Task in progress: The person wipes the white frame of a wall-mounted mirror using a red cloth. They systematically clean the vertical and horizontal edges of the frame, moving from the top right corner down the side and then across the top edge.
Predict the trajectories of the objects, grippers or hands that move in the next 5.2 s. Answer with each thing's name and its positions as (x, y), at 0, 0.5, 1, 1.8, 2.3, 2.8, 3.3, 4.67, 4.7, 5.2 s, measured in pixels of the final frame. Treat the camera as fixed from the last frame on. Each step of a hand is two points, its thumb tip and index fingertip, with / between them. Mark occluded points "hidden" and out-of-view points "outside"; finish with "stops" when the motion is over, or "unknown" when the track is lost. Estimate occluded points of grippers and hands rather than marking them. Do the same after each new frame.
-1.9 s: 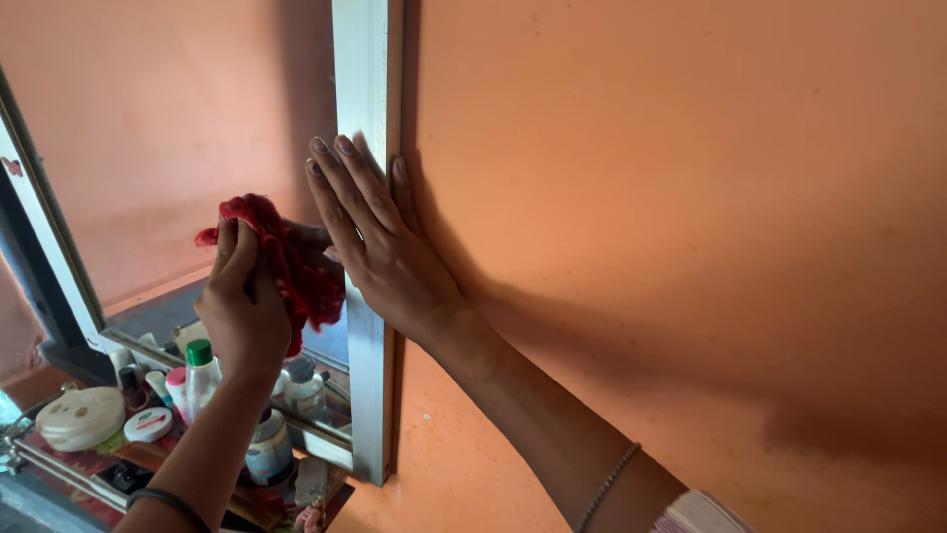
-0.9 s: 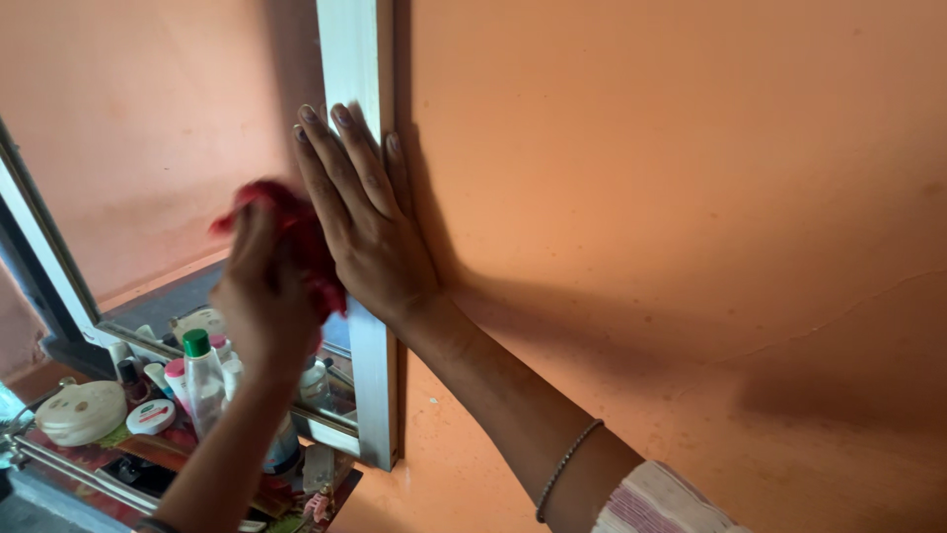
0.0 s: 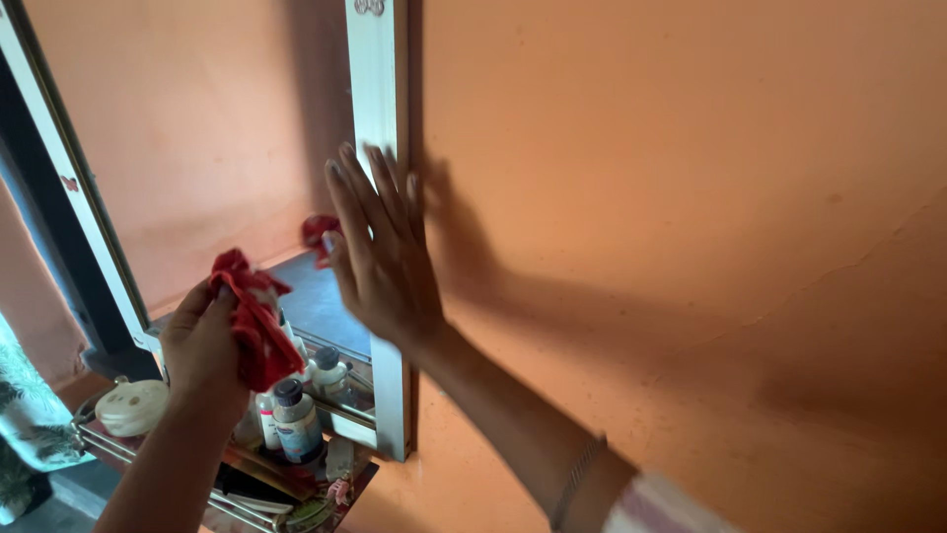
red cloth: (254, 318) (308, 277) (272, 316) (353, 111) (337, 228) (340, 190) (336, 311) (354, 220) (353, 233) (348, 282)
left hand: (226, 291)/(234, 277) (202, 283)/(222, 266) (243, 299)/(261, 273) (360, 163)/(350, 116) (341, 276)/(354, 226) (343, 220)/(351, 177) (337, 347)/(334, 317) (343, 266)/(352, 225) (342, 273)/(355, 236) (338, 304)/(336, 287)
right hand: (345, 230)/(335, 160) (299, 289)/(326, 231) (360, 228)/(353, 206) (359, 193)/(362, 140) (357, 190)/(337, 135) (364, 188)/(356, 136) (399, 190)/(340, 144) (401, 274)/(404, 219) stops

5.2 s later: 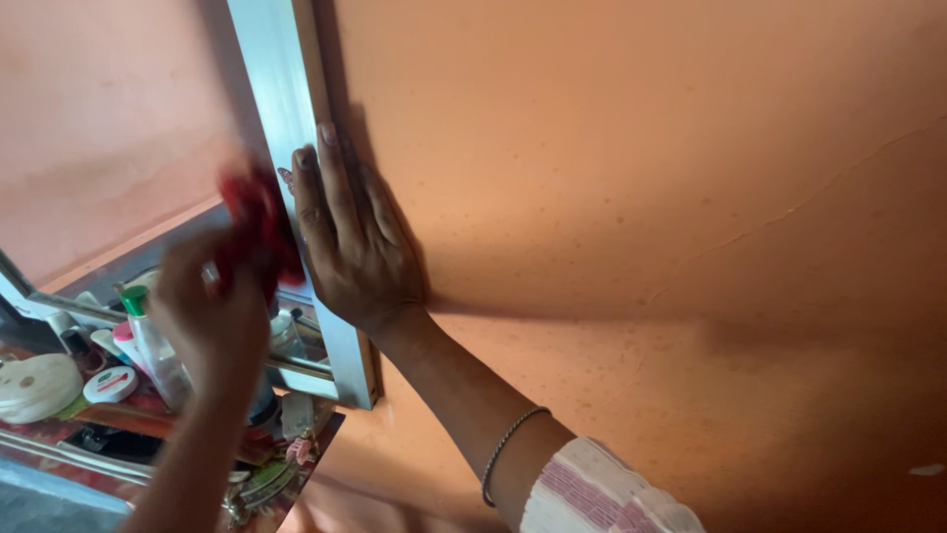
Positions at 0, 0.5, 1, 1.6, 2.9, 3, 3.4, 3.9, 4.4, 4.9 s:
red cloth: (256, 225) (290, 279) (274, 165) (287, 234) (243, 251) (281, 249) (230, 269) (285, 270) (221, 283) (269, 280)
left hand: (250, 251)/(242, 232) (300, 310)/(290, 281) (273, 208)/(268, 169) (306, 272)/(283, 239) (234, 278)/(235, 243) (276, 283)/(275, 238) (221, 292)/(235, 270) (305, 310)/(293, 273) (236, 311)/(228, 282) (282, 319)/(273, 279)
right hand: (311, 206)/(306, 146) (320, 224)/(325, 164) (334, 220)/(331, 165) (325, 218)/(325, 163) (333, 220)/(329, 164) (330, 225)/(332, 168) (338, 224)/(338, 173) (316, 247)/(310, 185) (320, 254)/(297, 198) (320, 255)/(293, 201)

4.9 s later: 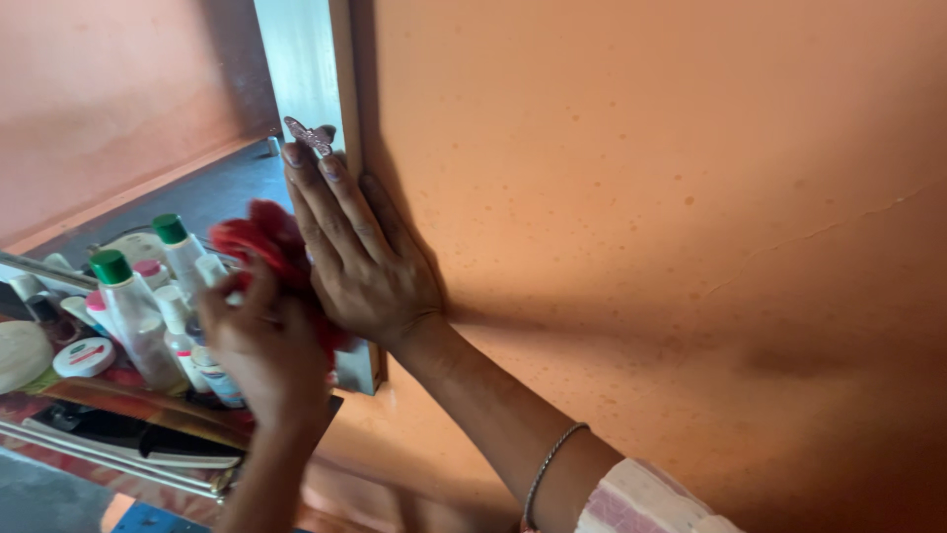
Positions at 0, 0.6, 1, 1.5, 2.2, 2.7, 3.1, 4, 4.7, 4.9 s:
red cloth: (266, 259) (304, 288) (257, 288) (304, 308) (315, 301) (260, 282) (132, 236) hidden hidden hidden
left hand: (279, 303)/(271, 259) (315, 328)/(294, 284) (272, 295)/(247, 277) (314, 330)/(300, 302) (316, 333)/(301, 285) (261, 277)/(239, 258) (71, 180)/(98, 182) unknown
right hand: (328, 234)/(300, 169) (315, 230)/(295, 161) (328, 232)/(300, 170) (337, 237)/(309, 170) (339, 238)/(311, 173) (325, 232)/(299, 171) (156, 267)/(165, 138) unknown

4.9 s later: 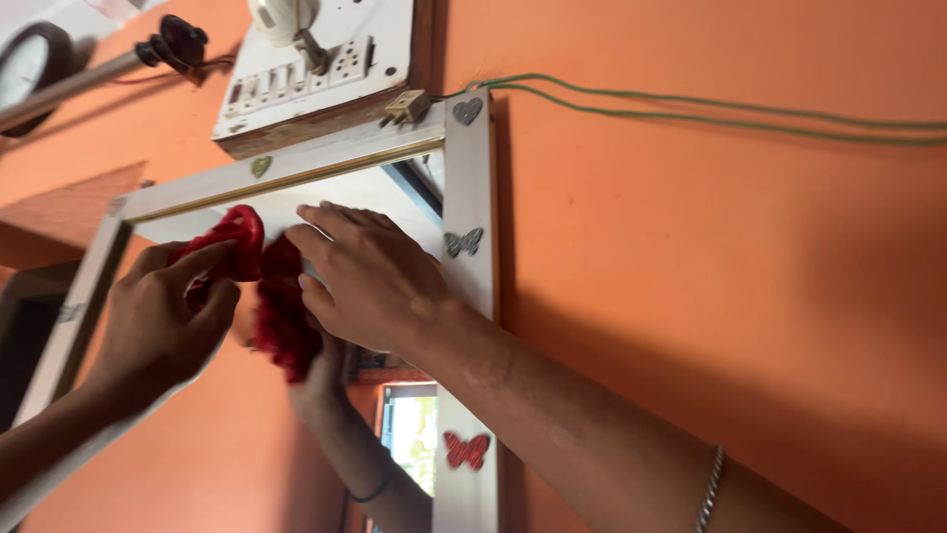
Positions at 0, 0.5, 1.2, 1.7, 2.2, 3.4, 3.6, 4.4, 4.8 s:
red cloth: (226, 249) (302, 213) (289, 201) (254, 214) (232, 257) (148, 236) (184, 223) (182, 230) (171, 227)
left hand: (226, 281)/(230, 242) (318, 242)/(316, 225) (299, 224)/(300, 213) (255, 225)/(254, 216) (251, 263)/(255, 229) (136, 234)/(150, 226) (176, 224)/(183, 203) (182, 245)/(196, 226) (185, 246)/(192, 224)
right hand: (310, 279)/(301, 234) (326, 213)/(318, 163) (348, 229)/(332, 169) (350, 231)/(330, 171) (258, 231)/(229, 178) (247, 231)/(228, 211) (246, 232)/(221, 190) (213, 242)/(202, 175) (204, 239)/(181, 162)

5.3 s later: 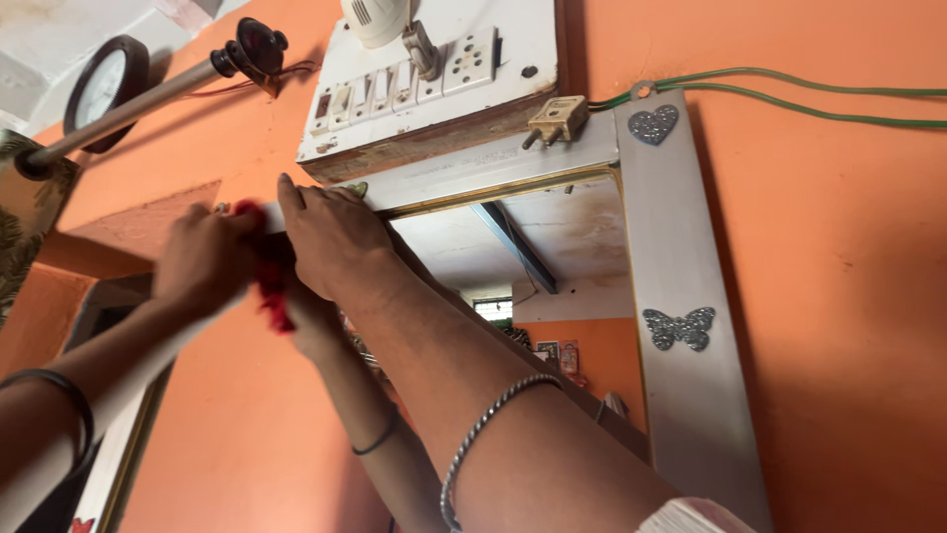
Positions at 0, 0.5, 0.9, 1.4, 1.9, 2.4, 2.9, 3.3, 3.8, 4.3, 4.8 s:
red cloth: (254, 237) (270, 205) (270, 241) (280, 211) (262, 236) (269, 209) (221, 237) (288, 204) (261, 226) (260, 214) (250, 233)
left hand: (252, 254)/(258, 235) (284, 240)/(294, 212) (265, 244)/(279, 231) (291, 235)/(302, 200) (261, 244)/(271, 229) (271, 240)/(284, 203) (226, 246)/(231, 239) (296, 223)/(306, 191) (247, 220)/(261, 201) (254, 230)/(264, 204) (240, 225)/(252, 206)
right hand: (311, 241)/(290, 180) (305, 236)/(288, 175) (333, 241)/(305, 182) (316, 220)/(305, 177) (320, 222)/(303, 178) (319, 222)/(305, 179) (315, 228)/(306, 188) (313, 227)/(308, 186) (312, 224)/(308, 181) (318, 231)/(315, 187) (318, 230)/(317, 188)

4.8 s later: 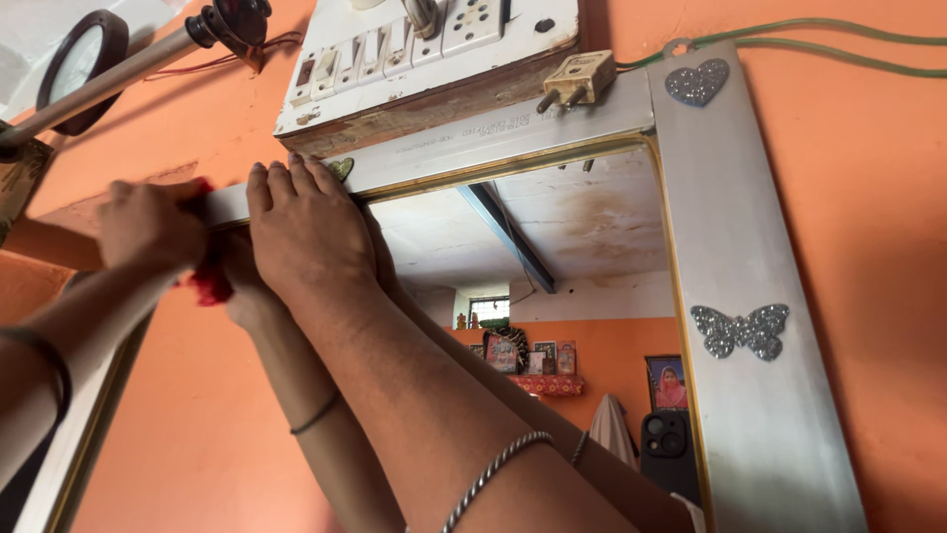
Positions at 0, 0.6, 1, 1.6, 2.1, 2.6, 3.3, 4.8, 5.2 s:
red cloth: (197, 219) (202, 210) (171, 216) (167, 210) (155, 278) (161, 221) (154, 276) (168, 298) (186, 252)
left hand: (185, 210)/(199, 188) (183, 206)/(199, 184) (169, 221)/(180, 208) (157, 227)/(168, 213) (156, 298)/(158, 271) (167, 233)/(160, 230) (154, 271)/(145, 283) (174, 298)/(187, 274) (195, 230)/(197, 230)
right hand: (267, 213)/(266, 163) (275, 205)/(269, 153) (272, 207)/(268, 154) (261, 226)/(261, 212) (265, 229)/(262, 209) (263, 225)/(267, 221) (278, 212)/(276, 206) (293, 218)/(297, 223) (292, 216)/(292, 217)

